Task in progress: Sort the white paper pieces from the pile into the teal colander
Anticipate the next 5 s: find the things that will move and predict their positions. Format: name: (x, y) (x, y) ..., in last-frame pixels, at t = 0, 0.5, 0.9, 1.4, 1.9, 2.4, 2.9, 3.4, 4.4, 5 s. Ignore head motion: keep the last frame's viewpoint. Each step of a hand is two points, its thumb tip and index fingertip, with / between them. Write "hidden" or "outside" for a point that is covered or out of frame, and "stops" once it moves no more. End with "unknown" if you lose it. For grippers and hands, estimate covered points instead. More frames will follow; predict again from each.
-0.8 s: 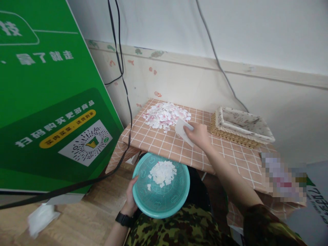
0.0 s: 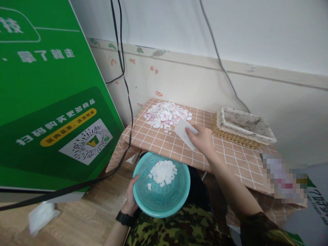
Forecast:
white plastic scraper card: (185, 133) (180, 134) (187, 134) (182, 133) (179, 130) (177, 132) (174, 132) (172, 132) (173, 133) (157, 144)
right hand: (188, 129)/(187, 128) (186, 130)/(184, 131) (192, 131)/(192, 130) (185, 129)/(184, 130) (183, 128)/(182, 127) (181, 131)/(179, 131) (179, 131)/(177, 131) (176, 130)/(174, 129) (178, 135)/(175, 133) (164, 155)/(157, 148)

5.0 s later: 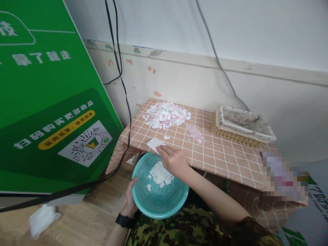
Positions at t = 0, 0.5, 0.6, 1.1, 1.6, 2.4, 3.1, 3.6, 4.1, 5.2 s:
white plastic scraper card: (156, 145) (174, 138) (173, 139) (170, 154) (175, 145) (179, 118) (195, 122) (198, 122) (191, 134) (189, 122)
small white paper pieces: (167, 137) (166, 137) (166, 138) (159, 154) hidden hidden hidden hidden hidden hidden
left hand: (138, 178)/(141, 176) (139, 178)/(142, 177) (139, 179)/(142, 177) (138, 174)/(142, 174) (139, 175)/(143, 173) (141, 176)/(144, 176) (141, 178)/(145, 177) (144, 177)/(148, 175) stops
right hand: (163, 155)/(155, 148) (179, 143)/(174, 138) (179, 142)/(174, 138) (177, 156)/(170, 153) (182, 146)/(179, 144) (182, 117)/(181, 117) (199, 117)/(199, 117) (203, 117)/(202, 117) (197, 132)/(197, 122) (194, 119)/(196, 113)

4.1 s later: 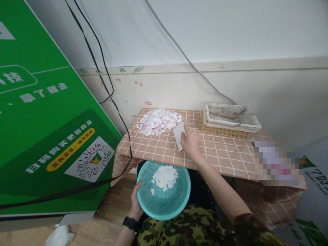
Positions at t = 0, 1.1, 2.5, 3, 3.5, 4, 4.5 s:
white plastic scraper card: (179, 135) (177, 125) (166, 127) (165, 131) (171, 127) (171, 130) (173, 131)
right hand: (184, 133)/(184, 124) (181, 121)/(183, 116) (173, 129)/(170, 123) (172, 131)/(168, 127) (178, 126)/(175, 121) stops

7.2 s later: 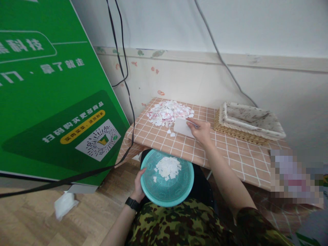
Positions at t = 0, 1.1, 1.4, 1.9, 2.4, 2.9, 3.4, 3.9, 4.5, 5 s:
white plastic scraper card: (183, 127) (175, 129) (172, 130) (167, 134) (168, 132) (168, 131) (168, 131) (165, 142) (180, 129) (177, 125)
small white paper pieces: (171, 133) (171, 133) (169, 136) (167, 138) (166, 140) (166, 140) (166, 140) (163, 145) hidden hidden
left hand: (146, 169)/(150, 169) (146, 169)/(150, 168) (146, 169)/(151, 169) (146, 169)/(151, 168) (146, 169)/(150, 169) (145, 168)/(149, 168) (141, 167)/(145, 166) (140, 165)/(144, 164) (142, 166)/(145, 165) (147, 169)/(151, 169)
right hand: (190, 123)/(187, 119) (182, 127)/(179, 122) (179, 130)/(176, 124) (176, 135)/(172, 130) (177, 134)/(173, 128) (177, 134)/(172, 128) (177, 134)/(173, 128) (176, 145)/(170, 139) (189, 132)/(185, 126) (185, 127)/(182, 121)

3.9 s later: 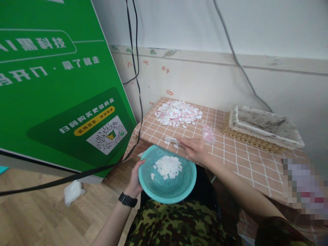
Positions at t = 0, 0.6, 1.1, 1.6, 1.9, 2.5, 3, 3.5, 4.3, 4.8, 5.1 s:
white plastic scraper card: (173, 141) (188, 129) (186, 125) (182, 124) (182, 126) (188, 124) (189, 126) (189, 127) (180, 130) (154, 133) (159, 132)
left hand: (146, 161)/(150, 161) (148, 163)/(151, 162) (152, 166)/(156, 166) stops
right hand: (184, 145)/(178, 139) (197, 134)/(194, 126) (194, 128)/(191, 122) (189, 124)/(186, 120) (189, 124)/(187, 120) (195, 122)/(193, 117) (195, 126)/(195, 121) (196, 129)/(194, 122) (188, 136)/(184, 129) (158, 145)/(151, 138) (157, 143)/(153, 134)

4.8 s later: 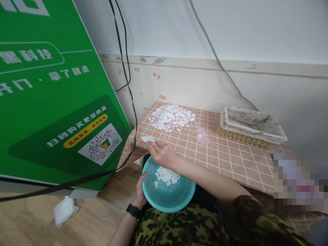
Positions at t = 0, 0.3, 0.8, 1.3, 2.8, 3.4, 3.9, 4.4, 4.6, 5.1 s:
white plastic scraper card: (148, 139) (154, 138) (182, 133) (202, 130) (189, 123) (191, 125) (189, 126) (188, 129) (190, 129) (191, 131)
right hand: (153, 152)/(146, 144) (152, 150)/(148, 140) (188, 144)/(183, 133) (208, 128)/(207, 120) (194, 119)/(192, 114) (197, 119)/(196, 114) (194, 121)/(192, 116) (193, 123)/(190, 119) stops

